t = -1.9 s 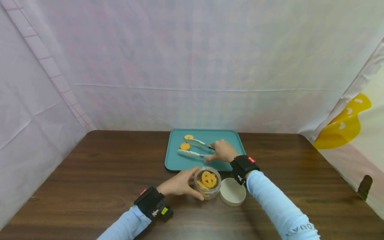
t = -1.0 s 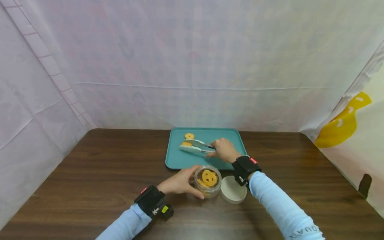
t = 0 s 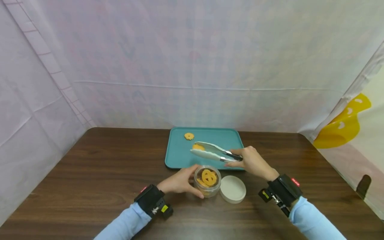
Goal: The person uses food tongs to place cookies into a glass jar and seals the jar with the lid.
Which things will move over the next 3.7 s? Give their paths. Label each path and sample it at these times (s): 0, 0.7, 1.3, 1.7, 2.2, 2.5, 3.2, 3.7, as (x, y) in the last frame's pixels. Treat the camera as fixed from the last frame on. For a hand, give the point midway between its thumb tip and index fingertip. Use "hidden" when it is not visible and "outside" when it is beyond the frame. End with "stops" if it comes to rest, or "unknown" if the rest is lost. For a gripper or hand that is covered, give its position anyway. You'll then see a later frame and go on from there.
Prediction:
metal tongs with pale green tips: (223, 155) (232, 168) (232, 176) (232, 175) (233, 175) (233, 178) (228, 164) (219, 148)
round golden cookie: (199, 148) (206, 162) (206, 172) (206, 171) (206, 171) (205, 179) stops
right hand: (224, 158) (238, 171) (238, 178) (238, 178) (237, 178) (237, 179) (231, 167) (219, 150)

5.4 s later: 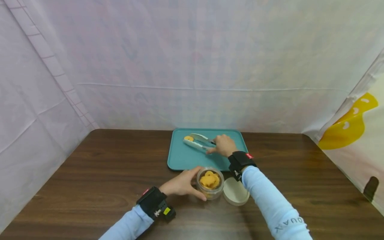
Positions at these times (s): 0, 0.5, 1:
metal tongs with pale green tips: (209, 145) (210, 143) (218, 143)
right hand: (208, 148) (209, 146) (217, 146)

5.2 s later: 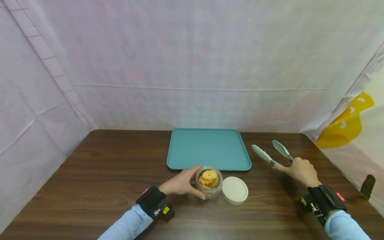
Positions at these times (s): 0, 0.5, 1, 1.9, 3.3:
metal tongs with pale green tips: (284, 164) (287, 168) (287, 169) (289, 174) (289, 174)
round white jar lid: (235, 190) (235, 190) (235, 190) (234, 190) (210, 175)
right hand: (281, 169) (279, 173) (279, 173) (226, 188) (205, 177)

